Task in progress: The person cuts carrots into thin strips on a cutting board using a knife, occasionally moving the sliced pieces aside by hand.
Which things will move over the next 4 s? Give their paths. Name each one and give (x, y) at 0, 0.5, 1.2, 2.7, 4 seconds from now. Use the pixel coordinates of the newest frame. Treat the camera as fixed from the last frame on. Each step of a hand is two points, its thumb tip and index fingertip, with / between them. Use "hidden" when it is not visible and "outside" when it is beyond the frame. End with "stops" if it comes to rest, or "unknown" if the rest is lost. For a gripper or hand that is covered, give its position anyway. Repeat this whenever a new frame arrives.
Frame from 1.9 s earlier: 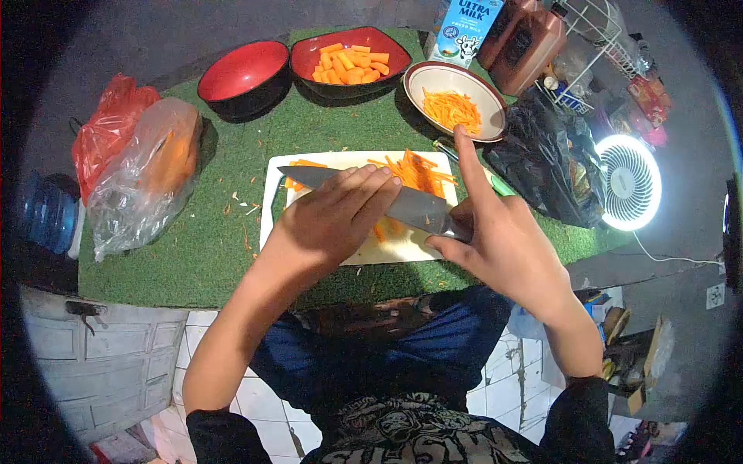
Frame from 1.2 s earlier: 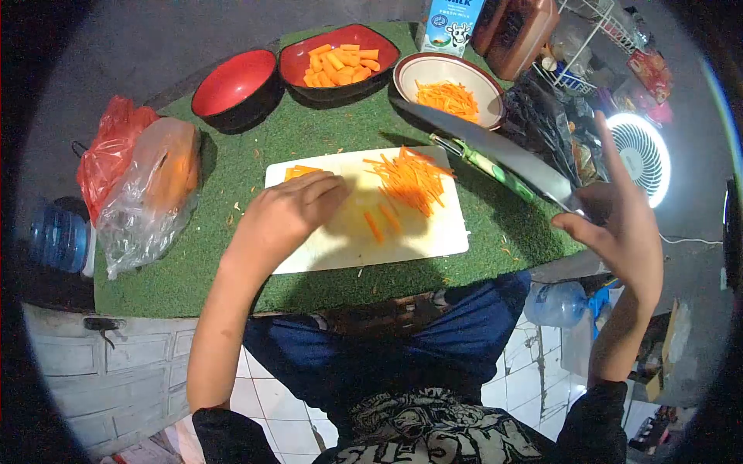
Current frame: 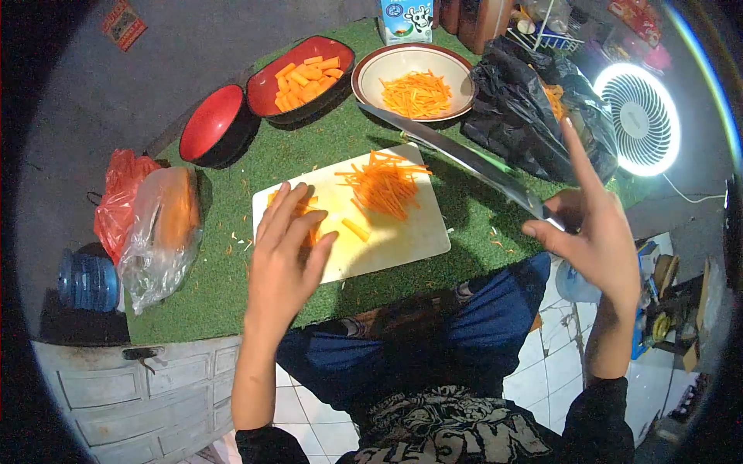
large steel kitchen knife: (493, 176) (402, 228) (369, 230) (353, 220) (374, 229)
left hand: (330, 239)/(318, 218) (358, 248)/(342, 220) stops
right hand: (532, 227)/(567, 121) (450, 290)/(413, 215) (419, 284)/(374, 218) (397, 265)/(347, 207) (409, 269)/(379, 212)

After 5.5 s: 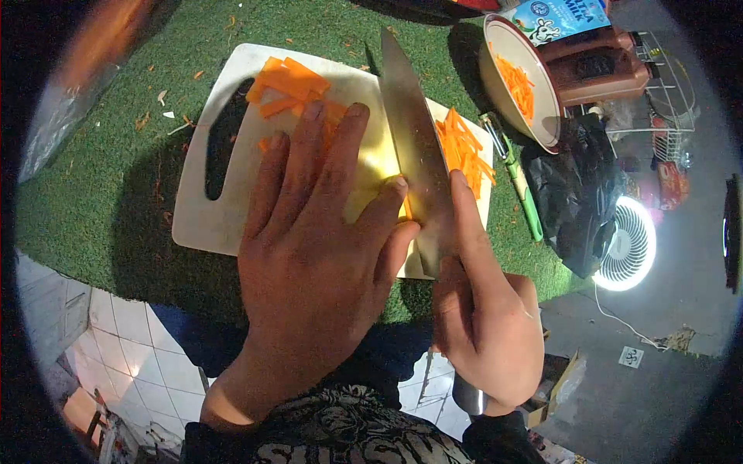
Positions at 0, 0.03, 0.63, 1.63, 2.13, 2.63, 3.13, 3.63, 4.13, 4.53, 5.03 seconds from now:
large steel kitchen knife: (431, 203) (430, 203) (452, 173) (495, 252) (494, 256) (487, 273) (491, 302) (497, 308) (493, 304) (497, 305) (478, 309)
flat carrot slice: hidden hidden hidden hidden (329, 166) (329, 166) (329, 166) (325, 162) (342, 167) (400, 188) (416, 213)
left hand: (397, 234)/(388, 185) (397, 234)/(388, 185) (387, 229)/(389, 188) (495, 200)/(476, 184) (499, 164)/(497, 154) (502, 114)/(505, 95) (273, 136)/(301, 103) (315, 179)/(308, 144) (320, 184)/(323, 163) (386, 240)/(402, 211) (389, 246)/(394, 226)
right hand: (457, 282)/(459, 177) (457, 282)/(461, 176) (467, 221)/(473, 130) (485, 319)/(487, 283) (497, 325)/(500, 294) (503, 330)/(512, 286) (524, 347)/(507, 298) (524, 349)/(514, 307) (519, 347)/(511, 302) (522, 344)/(514, 300) (484, 376)/(507, 301)

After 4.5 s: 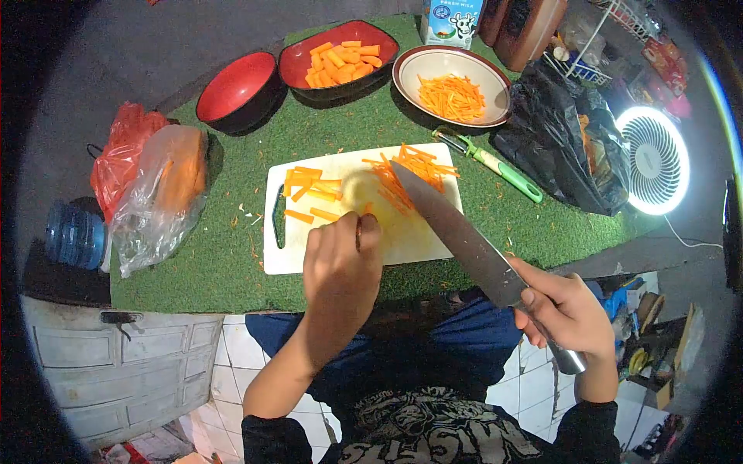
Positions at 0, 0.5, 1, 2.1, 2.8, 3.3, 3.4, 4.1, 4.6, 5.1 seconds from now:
large steel kitchen knife: (485, 266) (445, 267) (426, 261) (405, 225) (385, 213) (393, 221) (392, 223) (392, 217) (375, 203) (392, 217)
flat carrot slice: (368, 210) (383, 220) stops
right hand: (528, 296)/(502, 257) (482, 327)/(468, 254) (456, 320)/(438, 248) (432, 296)/(425, 232) (421, 290)/(398, 221) (420, 286)/(403, 231) (419, 289)/(403, 241) (417, 268)/(399, 197) (394, 266)/(384, 204) (418, 264)/(401, 195)

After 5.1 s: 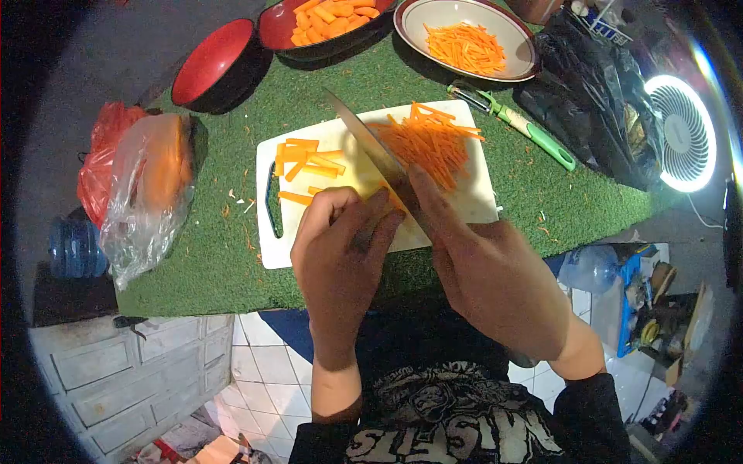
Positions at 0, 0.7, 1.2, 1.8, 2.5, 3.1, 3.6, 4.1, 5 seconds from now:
large steel kitchen knife: (409, 195) (385, 176) (424, 188) (439, 199) (453, 205) (482, 223) (471, 285) (518, 250) (450, 231)
flat carrot slice: hidden hidden hidden hidden hidden hidden (331, 168) (335, 169) (383, 203)
left hand: (396, 221)/(381, 196) (388, 220)/(380, 200) (362, 189)/(357, 151) (407, 161)/(417, 149) (416, 146)/(422, 137) (396, 136)/(406, 123) (305, 105)/(313, 82) (325, 181)/(331, 159) (378, 225)/(359, 199)
right hand: (442, 250)/(419, 167) (412, 226)/(391, 144) (458, 256)/(430, 197) (457, 262)/(427, 219) (478, 276)/(451, 231) (513, 297)/(491, 251) (516, 343)/(497, 276) (558, 309)/(540, 246) (485, 298)/(468, 214)

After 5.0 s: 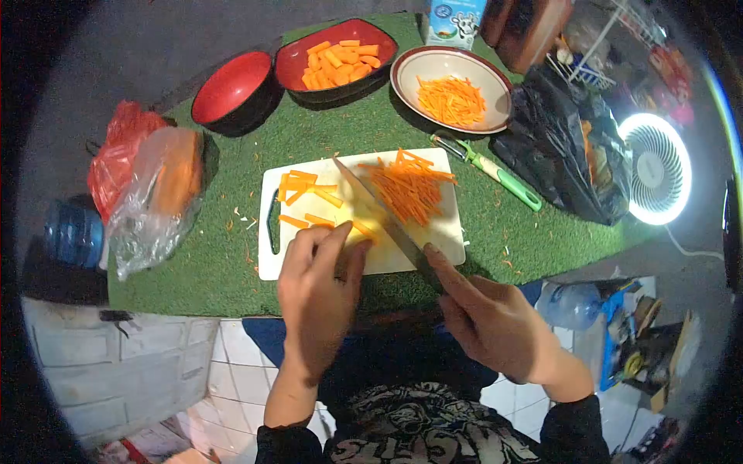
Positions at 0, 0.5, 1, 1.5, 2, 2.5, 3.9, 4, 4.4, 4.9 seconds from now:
large steel kitchen knife: (418, 258) (396, 248) (389, 242) (382, 236) (375, 234) (378, 238) (384, 238) stops
flat carrot slice: (365, 231) (366, 227) (367, 230) (366, 229) (369, 230) (369, 229) (375, 229) (376, 229) (379, 228) (380, 224)
left hand: (361, 250)/(347, 227) (373, 247)/(362, 226) (369, 248)/(357, 228) (366, 245)/(355, 226) (368, 246)/(356, 227) (370, 245)/(353, 227) (369, 245)/(354, 230) (370, 246)/(355, 228) (371, 248)/(357, 228) (374, 250)/(362, 228)
right hand: (446, 316)/(432, 244) (431, 312)/(416, 243) (424, 308)/(405, 245) (411, 286)/(398, 221) (402, 279)/(377, 219) (406, 276)/(383, 218) (411, 284)/(392, 222) (415, 292)/(399, 223) (408, 294)/(400, 227) (414, 301)/(402, 232)

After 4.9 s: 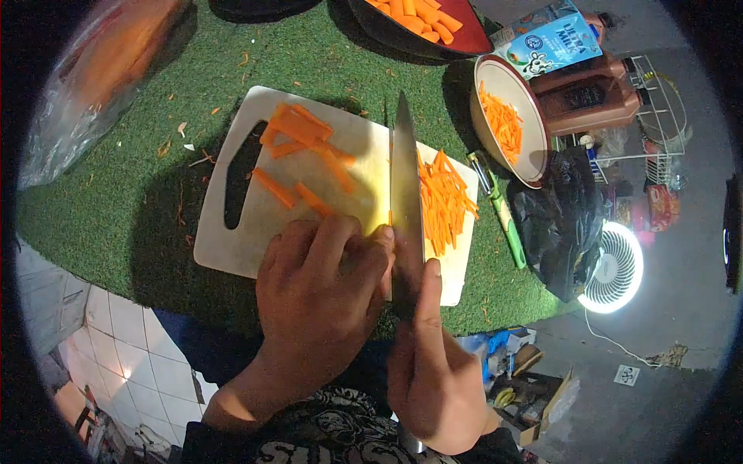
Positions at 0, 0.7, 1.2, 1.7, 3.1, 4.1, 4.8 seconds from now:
large steel kitchen knife: (407, 262) (450, 254) (467, 282) (445, 304) (464, 295) (480, 313) (470, 307)
left hand: (378, 268)/(379, 237) (383, 263)/(383, 242) (368, 260)/(389, 236) (339, 212)/(343, 184) (430, 218)/(464, 199) (330, 255)/(350, 240) (318, 237)/(367, 225)
right hand: (412, 343)/(437, 268) (445, 298)/(475, 227) (460, 333)/(491, 273) (448, 368)/(471, 308) (442, 355)/(455, 309) (473, 373)/(504, 315) (465, 367)/(490, 310)

